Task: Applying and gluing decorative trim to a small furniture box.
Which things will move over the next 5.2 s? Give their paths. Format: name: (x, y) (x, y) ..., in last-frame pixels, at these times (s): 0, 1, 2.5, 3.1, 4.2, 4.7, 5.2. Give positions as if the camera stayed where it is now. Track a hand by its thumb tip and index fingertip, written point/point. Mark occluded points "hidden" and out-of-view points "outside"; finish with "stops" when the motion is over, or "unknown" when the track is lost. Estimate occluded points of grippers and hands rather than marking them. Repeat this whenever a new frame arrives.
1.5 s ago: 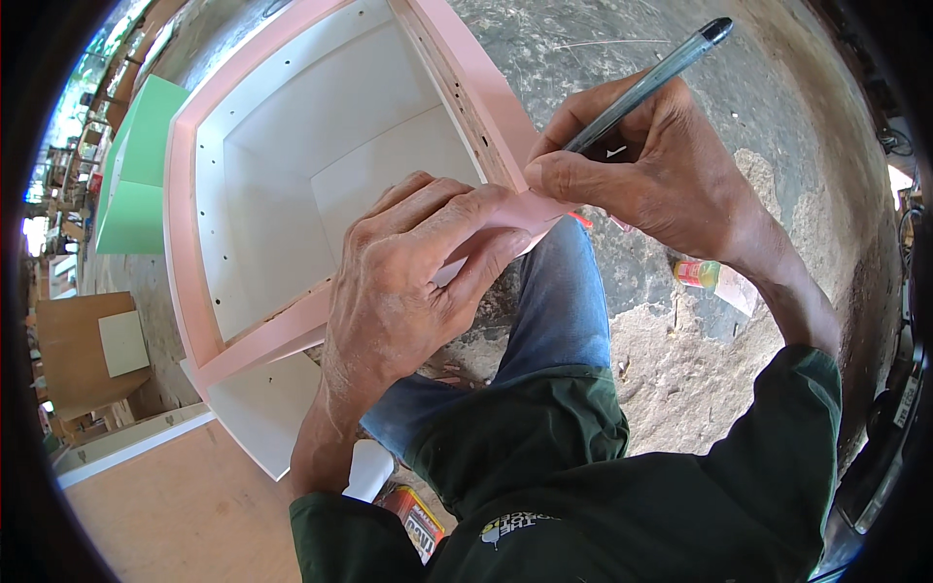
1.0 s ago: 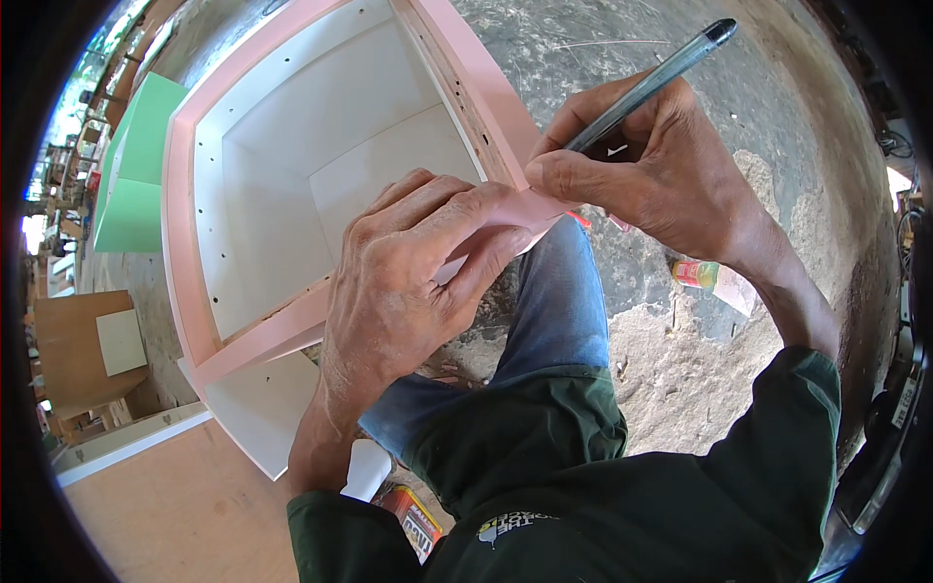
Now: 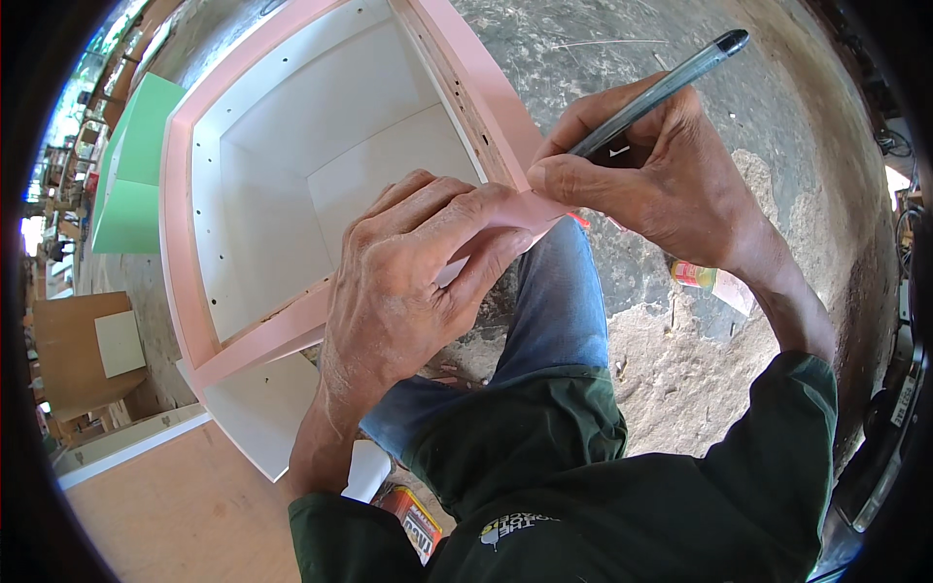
dark marker pen: (653, 96) (658, 100) hidden hidden hidden hidden (443, 468)
pink trim strip: (306, 316) (309, 320) hidden hidden (527, 201) stops
notched white wooden board: hidden hidden (449, 493) (495, 466) (393, 497) (361, 499) (263, 480)
left hand: (517, 236)/(528, 213) (518, 238)/(530, 211) (438, 411)/(410, 405) (489, 448)/(478, 461) (351, 461)/(341, 449) (310, 453)/(335, 427) (222, 520)/(208, 488)
right hand: (539, 179)/(551, 173) (550, 184)/(562, 182) (498, 308)/(497, 306) (501, 318)/(504, 314) (490, 334)/(493, 326) (483, 334)/(483, 327) (399, 478)/(372, 442)

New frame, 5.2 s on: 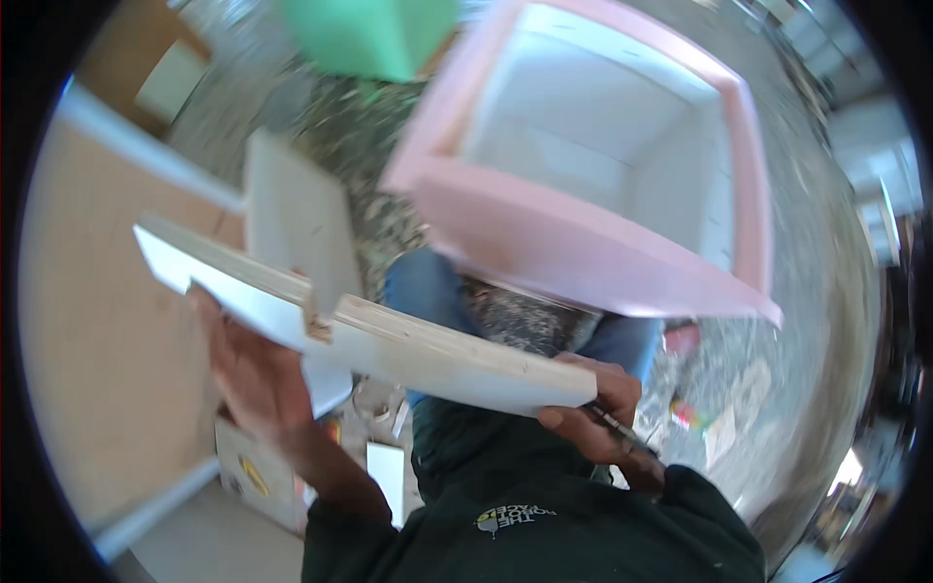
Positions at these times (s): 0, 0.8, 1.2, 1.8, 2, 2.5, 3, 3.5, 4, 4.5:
dark marker pen: (618, 427) (670, 424) (632, 414) (675, 429) (755, 427) (815, 345) (803, 301) (798, 327) (790, 321) (772, 383)
notched white wooden board: (357, 332) (778, 278) (788, 281) (794, 278) (792, 277) (789, 275) (786, 275) (790, 275) (788, 275) (642, 345)
left hand: (194, 329)/(196, 275) (691, 305)/(750, 258) (693, 295)/(746, 247) (695, 294)/(748, 250) (692, 294)/(747, 249) (688, 293)/(745, 249) (690, 295)/(743, 248) (696, 296)/(751, 251) (694, 297)/(750, 252) (601, 363)/(644, 284)
right hand: (541, 422)/(533, 375) (643, 381)/(610, 378) (601, 380)/(574, 384) (649, 394)/(625, 393) (720, 392)/(727, 377) (795, 322)/(790, 313) (769, 308)/(772, 304) (761, 337)/(763, 335) (762, 316)/(762, 312) (733, 387)/(731, 390)

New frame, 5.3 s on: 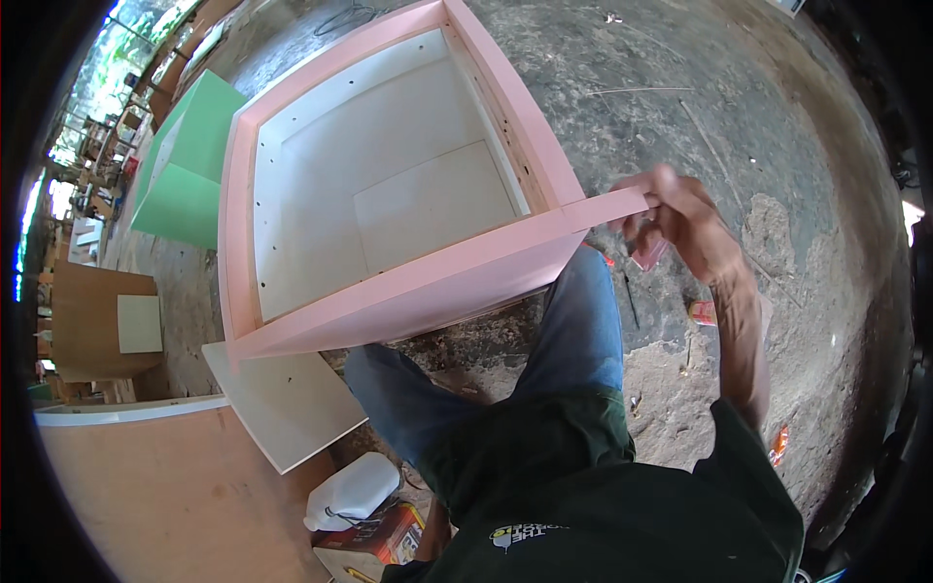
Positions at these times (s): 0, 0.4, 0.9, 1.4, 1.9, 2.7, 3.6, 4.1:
pink trim strip: (434, 268) (401, 257) (374, 203) (485, 301) (554, 361) (525, 332) (541, 349) (556, 334)
red-handled scissors: (608, 261) (608, 261) (608, 261) (608, 261) (608, 261) (605, 347) (595, 375) (598, 385)
left hand: (411, 452)/(392, 444) (395, 443)/(376, 434) (281, 334)/(252, 306) (293, 519)/(261, 433) (527, 406)/(533, 401) (515, 349)/(517, 355) (535, 375)/(530, 332) (549, 354)/(545, 325)
right hand: (660, 168)/(632, 183) (667, 125)/(640, 139) outside unknown

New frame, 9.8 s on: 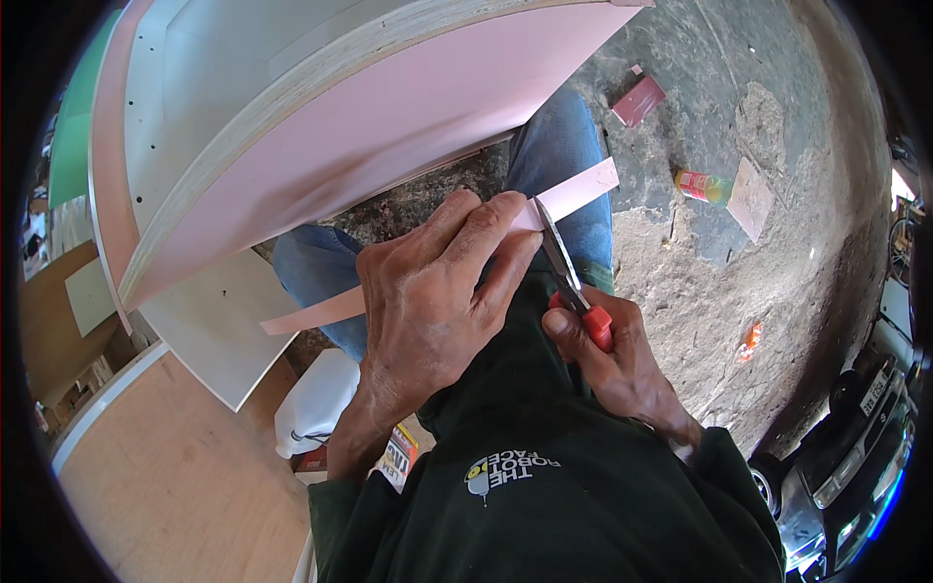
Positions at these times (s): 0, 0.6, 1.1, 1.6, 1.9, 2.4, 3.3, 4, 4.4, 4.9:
pink trim strip: (526, 217) (525, 218) (524, 217) (523, 216) (523, 217) (520, 219) (519, 217) (300, 316) (336, 294) (427, 271)
red-handled scissors: (570, 284) (568, 284) (568, 285) (567, 284) (565, 285) (563, 286) (565, 285) (573, 225) (595, 245) (629, 188)
left hand: (524, 238)/(521, 203) (516, 241)/(515, 201) (525, 238)/(518, 201) (513, 240)/(512, 197) (523, 237)/(515, 203) (510, 240)/(508, 199) (510, 238)/(507, 199) (501, 221)/(477, 165) (528, 236)/(514, 181) (498, 251)/(491, 205)
right hand: (543, 317)/(553, 330) (541, 318)/(548, 327) (540, 318)/(547, 328) (538, 317)/(546, 328) (538, 317)/(546, 327) (536, 320)/(544, 328) (538, 312)/(556, 337) (555, 249)/(588, 189) (574, 269)/(578, 235) (613, 132)/(642, 138)

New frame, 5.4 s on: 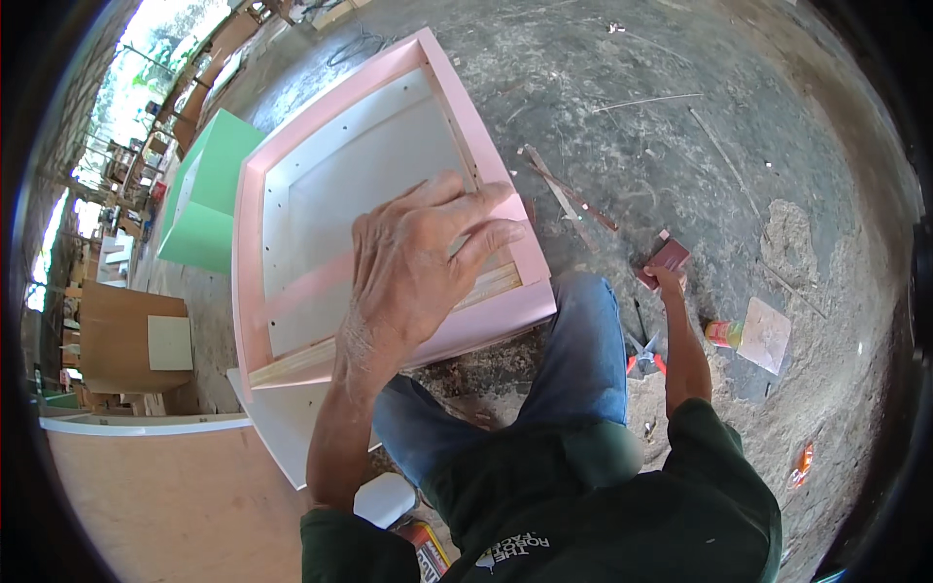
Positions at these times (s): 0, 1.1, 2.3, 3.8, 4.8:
pink trim strip: (338, 273) (361, 271) (367, 261) (373, 265) (374, 264)
maroon sanding block: (663, 262) (529, 139) (552, 240) (552, 179) (546, 227)
left hand: (504, 230)/(498, 193) (502, 205)/(512, 195) (502, 199)/(515, 191) (500, 206)/(511, 191) (495, 203)/(512, 187)
right hand: (652, 267)/(660, 267) (526, 114)/(517, 110) (588, 209)/(569, 228) (547, 139)/(539, 143) (587, 194)/(569, 198)

